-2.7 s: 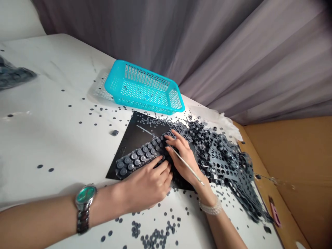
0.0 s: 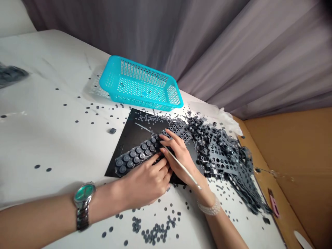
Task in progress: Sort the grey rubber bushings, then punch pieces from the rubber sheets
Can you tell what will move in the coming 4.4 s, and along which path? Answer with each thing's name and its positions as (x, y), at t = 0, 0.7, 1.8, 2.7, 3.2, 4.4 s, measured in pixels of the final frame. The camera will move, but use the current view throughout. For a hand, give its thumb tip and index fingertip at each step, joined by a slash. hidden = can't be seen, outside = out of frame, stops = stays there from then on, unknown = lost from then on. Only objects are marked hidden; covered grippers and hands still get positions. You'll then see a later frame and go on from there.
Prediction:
long thin white tool: (182, 167) (174, 166) (191, 186) (212, 184) (205, 184) (211, 180)
left hand: (170, 184)/(171, 169) (168, 185)/(171, 170) (163, 177)/(168, 169) (168, 179)/(171, 166) (168, 179)/(171, 167) (167, 182)/(173, 172)
right hand: (164, 148)/(160, 145) (168, 141)/(163, 137) (172, 159)/(166, 155) (182, 163)/(178, 162) (177, 165)/(174, 163) (187, 153)/(183, 151)

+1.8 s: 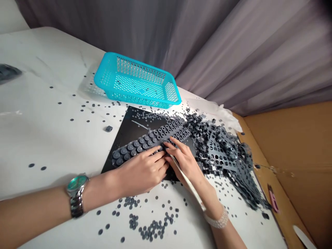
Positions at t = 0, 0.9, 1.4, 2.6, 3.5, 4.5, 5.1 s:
long thin white tool: (188, 183) (209, 180) (202, 180) (209, 176) (178, 181) (203, 179) (189, 186)
left hand: (161, 174)/(166, 167) (166, 176)/(169, 163) (166, 176)/(169, 164) (164, 179)/(171, 169) (163, 179)/(169, 165) (166, 181)/(169, 167) (166, 181)/(170, 167)
right hand: (169, 156)/(164, 153) (180, 159)/(175, 159) (175, 161)/(171, 160) (184, 150)/(181, 148) (167, 152)/(161, 149) (175, 158)/(171, 157) (171, 157)/(166, 154)

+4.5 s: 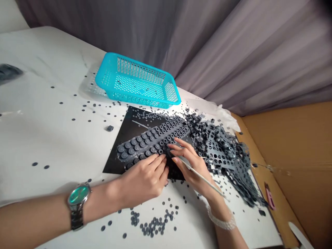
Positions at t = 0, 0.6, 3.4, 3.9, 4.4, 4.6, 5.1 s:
long thin white tool: (202, 178) (189, 184) hidden hidden hidden (199, 165) (185, 188)
grey rubber sheet of bushings: (154, 141) (154, 142) (144, 146) (144, 146) (144, 141) (147, 141) (150, 143)

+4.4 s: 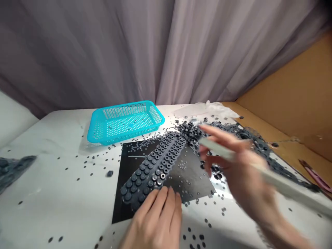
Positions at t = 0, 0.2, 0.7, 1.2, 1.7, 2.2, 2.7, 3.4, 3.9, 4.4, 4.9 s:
long thin white tool: hidden (200, 177) (198, 210) (188, 209) (188, 210) (193, 214) (196, 198) (197, 213) (190, 214) (198, 208) (191, 214)
grey rubber sheet of bushings: (156, 167) (159, 166) (163, 166) stops
left hand: (173, 209)/(180, 196) (171, 210)/(173, 191) (177, 216)/(173, 194) (178, 217)/(173, 195) (178, 214)/(172, 194) (176, 219)/(172, 197) (178, 217)/(173, 193) (179, 221)/(174, 196) stops

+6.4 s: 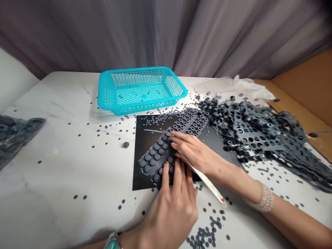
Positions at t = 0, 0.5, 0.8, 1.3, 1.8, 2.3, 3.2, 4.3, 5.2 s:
long thin white tool: (202, 178) (218, 162) (214, 166) (206, 158) (206, 157) (195, 157) (199, 166) (200, 162) (212, 169)
right hand: (178, 153)/(171, 150) (187, 143)/(179, 139) (183, 149)/(176, 144) (188, 135)/(182, 131) (178, 144)/(171, 140) (178, 133)/(171, 131) (172, 148)/(165, 145) (171, 148)/(163, 143) (180, 153)/(170, 149)

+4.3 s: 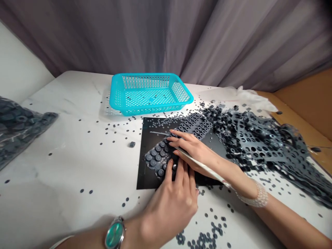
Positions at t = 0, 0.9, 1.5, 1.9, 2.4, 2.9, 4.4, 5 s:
long thin white tool: (203, 167) (215, 174) (208, 153) (228, 188) (215, 196) (226, 161) (240, 198) (219, 202)
grey rubber sheet of bushings: (178, 145) (178, 145) (177, 145) (178, 145) (178, 145) (178, 145) (189, 136) (188, 133)
left hand: (195, 192)/(193, 171) (198, 190)/(192, 170) (198, 192)/(194, 169) (197, 198)/(196, 178) (192, 195)/(193, 178) (192, 194)/(195, 175) (190, 185)/(196, 172) (179, 164)/(183, 155)
right hand: (176, 150)/(168, 145) (184, 156)/(175, 152) (190, 133)/(184, 127) (193, 166)/(184, 161) (187, 166)/(181, 162) (207, 138)/(201, 132) (201, 163)/(193, 159) (198, 160)/(188, 157)

